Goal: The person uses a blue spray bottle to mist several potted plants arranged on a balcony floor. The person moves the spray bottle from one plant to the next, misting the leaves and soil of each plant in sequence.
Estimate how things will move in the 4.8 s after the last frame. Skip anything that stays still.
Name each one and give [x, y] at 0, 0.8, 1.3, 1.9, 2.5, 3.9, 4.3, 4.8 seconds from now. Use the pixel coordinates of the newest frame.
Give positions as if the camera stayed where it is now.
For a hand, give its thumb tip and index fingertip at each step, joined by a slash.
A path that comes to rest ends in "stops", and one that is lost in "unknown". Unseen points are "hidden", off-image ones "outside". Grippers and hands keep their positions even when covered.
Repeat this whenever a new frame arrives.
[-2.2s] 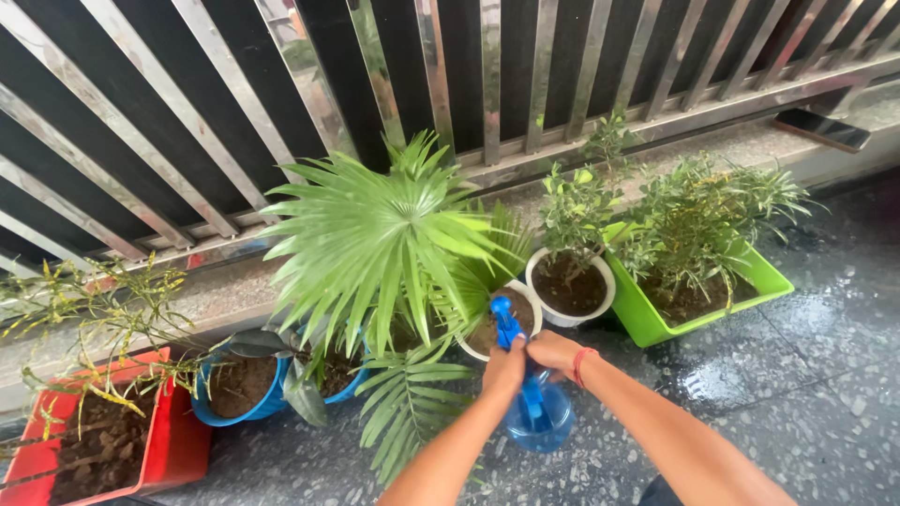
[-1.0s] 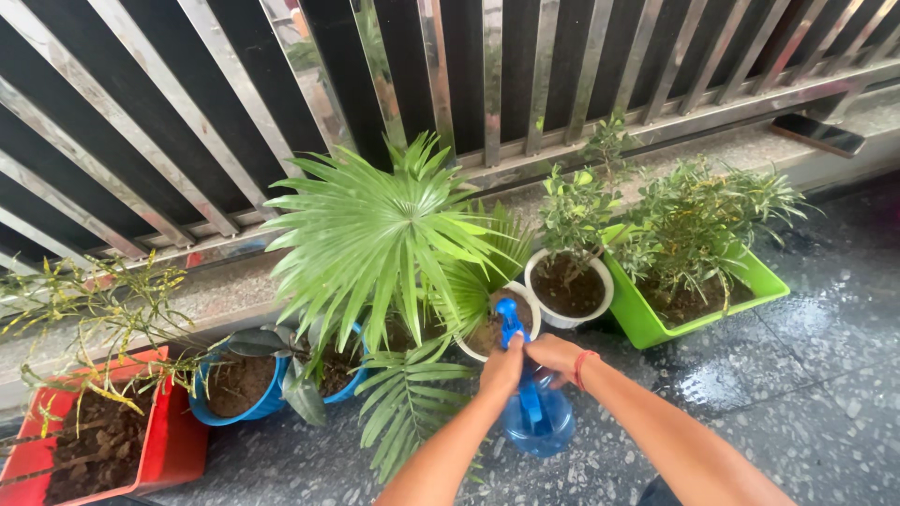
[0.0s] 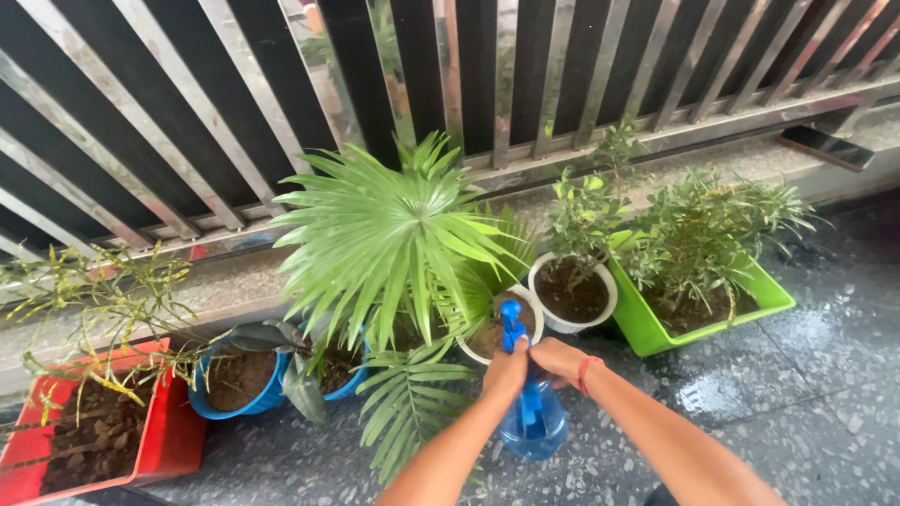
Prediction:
blue spray bottle: [529, 401] [531, 399] [545, 393] [577, 370] [567, 371] [565, 374] [567, 376] [581, 375]
left hand: [523, 338]/[508, 355] [526, 339]/[512, 354] [539, 339]/[531, 352] [568, 319]/[576, 330] [558, 321]/[565, 330] [555, 319]/[568, 330] [555, 323]/[564, 337] [583, 327]/[584, 322]
right hand: [530, 353]/[526, 366] [534, 349]/[529, 357] [542, 351]/[537, 362] [573, 321]/[569, 331] [564, 324]/[561, 332] [561, 323]/[559, 337] [562, 326]/[562, 344] [593, 300]/[589, 322]

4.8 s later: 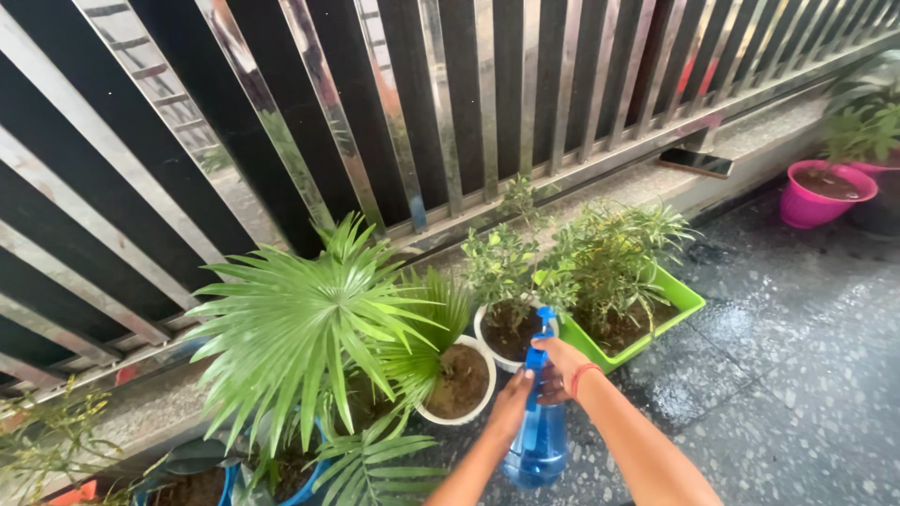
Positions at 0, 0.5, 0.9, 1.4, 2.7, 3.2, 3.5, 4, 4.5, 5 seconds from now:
blue spray bottle: [539, 419] [556, 398] [562, 390] [563, 388] [567, 404] [529, 434] [521, 419] [519, 420] [520, 419] [526, 418]
left hand: [527, 373]/[530, 365] [559, 397]/[552, 370] [561, 404]/[543, 370] [564, 409]/[547, 368] [564, 422]/[560, 387] [509, 375]/[509, 385] [500, 374]/[503, 374] [508, 402]/[496, 370] stops
right hand: [533, 342]/[538, 362] [542, 338]/[544, 357] [550, 330]/[550, 342] [552, 330]/[552, 339] [549, 337]/[551, 350] [509, 362]/[522, 374] [504, 368]/[510, 379] stops

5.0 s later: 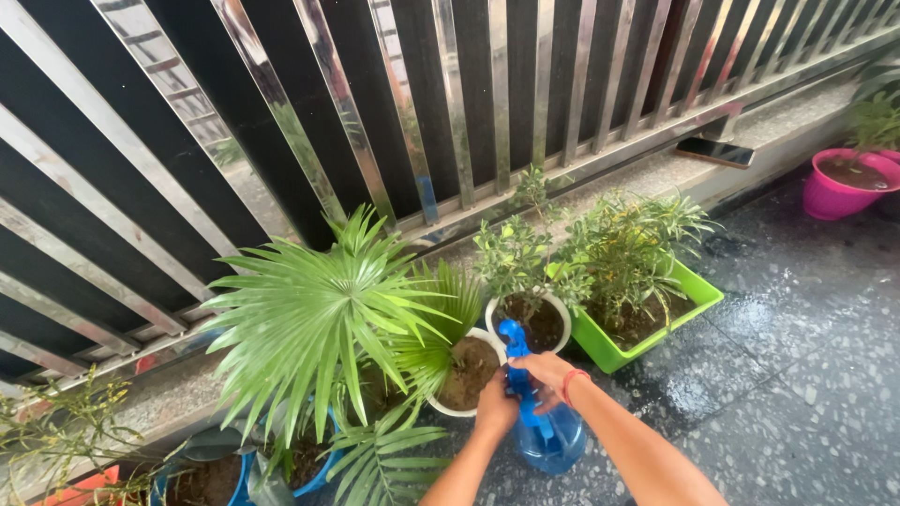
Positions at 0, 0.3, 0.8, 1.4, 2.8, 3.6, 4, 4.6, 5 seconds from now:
blue spray bottle: [539, 410] [538, 417] [536, 431] [527, 425] [537, 426] [513, 459] [454, 462] stops
left hand: [515, 395]/[512, 367] [518, 395]/[511, 366] [529, 412]/[487, 366] [547, 416]/[517, 371] [549, 414]/[514, 371] [521, 447]/[472, 401] [453, 440]/[407, 423] [453, 436]/[403, 420] [465, 434]/[404, 417]
right hand: [514, 362]/[526, 367] [514, 365]/[523, 371] [509, 379]/[520, 384] [516, 389]/[518, 393] [516, 388]/[521, 391] [482, 415]/[490, 432] [424, 432]/[428, 439] [427, 432]/[430, 437] [430, 426]/[437, 436]

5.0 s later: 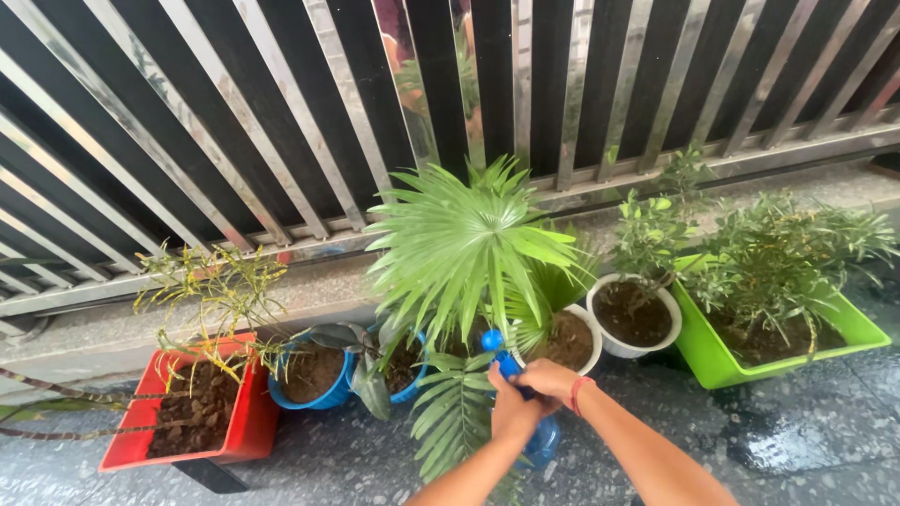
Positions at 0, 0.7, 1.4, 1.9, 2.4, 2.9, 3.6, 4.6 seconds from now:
blue spray bottle: [527, 412] [528, 411] [528, 412] [527, 415] [528, 415] [530, 414] [543, 412] [432, 474]
left hand: [546, 394]/[490, 361] [557, 403]/[502, 356] [554, 402]/[501, 358] [551, 404]/[502, 359] [557, 403]/[501, 359] [559, 402]/[502, 360] [568, 406]/[506, 363] [388, 407]/[393, 402]
right hand: [511, 377]/[514, 389] [520, 381]/[518, 390] [515, 375]/[512, 390] [518, 378]/[516, 392] [526, 384]/[524, 390] [523, 385]/[520, 390] [523, 387]/[529, 396] [420, 430]/[424, 442]

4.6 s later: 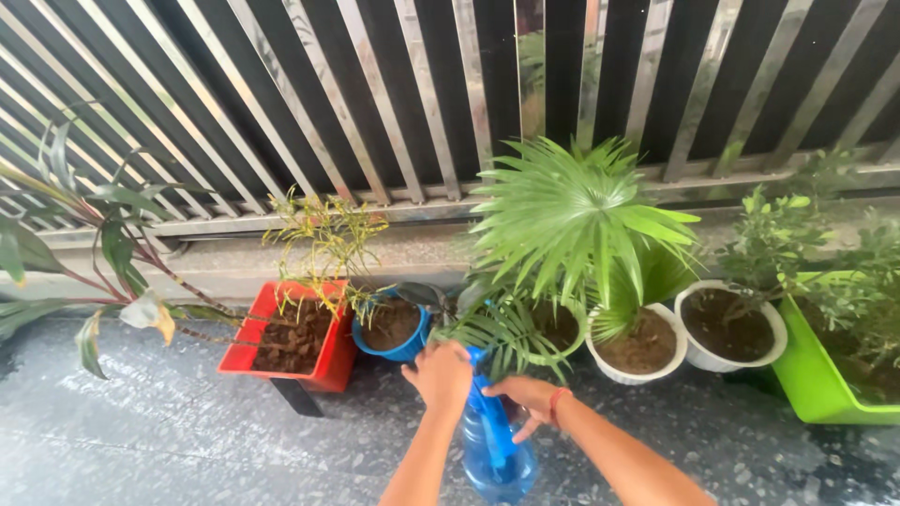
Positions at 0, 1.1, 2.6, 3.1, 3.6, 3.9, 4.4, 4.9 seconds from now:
blue spray bottle: [491, 433] [507, 401] [508, 404] [509, 405] [525, 425] [562, 430] [603, 403] [630, 439]
left hand: [460, 362]/[464, 360] [501, 364]/[500, 375] [496, 368]/[497, 381] [497, 365]/[495, 379] [512, 377]/[513, 393] [552, 367]/[556, 390] [594, 352]/[585, 370] [624, 393]/[610, 411]
right hand: [485, 391]/[486, 404] [499, 374]/[500, 378] [502, 380]/[498, 379] [500, 378]/[499, 379] [509, 389]/[509, 399] [551, 385]/[549, 397] [599, 372]/[597, 380] [627, 405]/[617, 411]

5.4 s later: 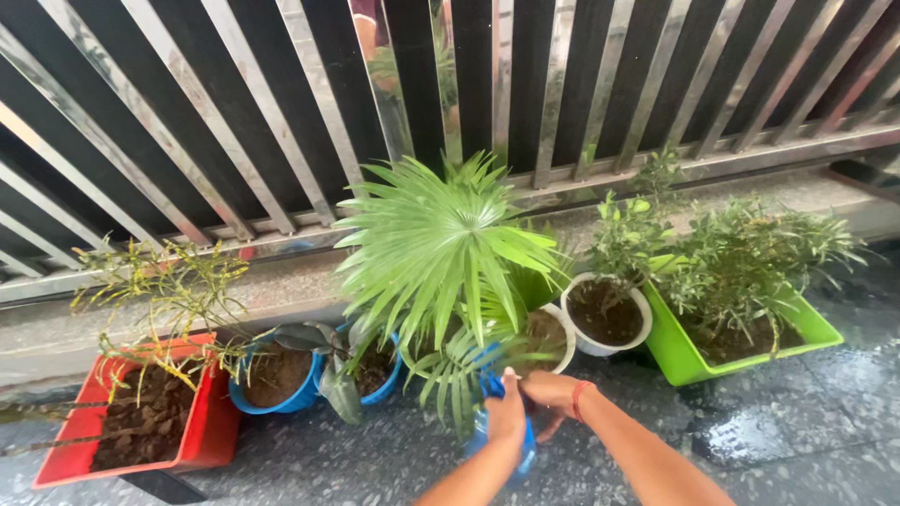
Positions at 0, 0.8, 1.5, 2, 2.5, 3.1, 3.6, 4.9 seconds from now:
blue spray bottle: [501, 420] [515, 422] [506, 419] [507, 419] [511, 422] [510, 430] [543, 431] [557, 424]
left hand: [508, 373]/[499, 400] [509, 369]/[507, 388] [506, 365]/[503, 388] [505, 366]/[503, 390] [499, 372]/[500, 392] [500, 372]/[506, 391] [549, 387]/[554, 397] [568, 407]/[570, 410]
right hand: [508, 388]/[506, 407] [498, 379]/[500, 389] [496, 372]/[500, 385] [495, 376]/[499, 389] [503, 387]/[502, 391] [505, 390]/[505, 402] [545, 408]/[545, 411] [567, 414]/[584, 415]

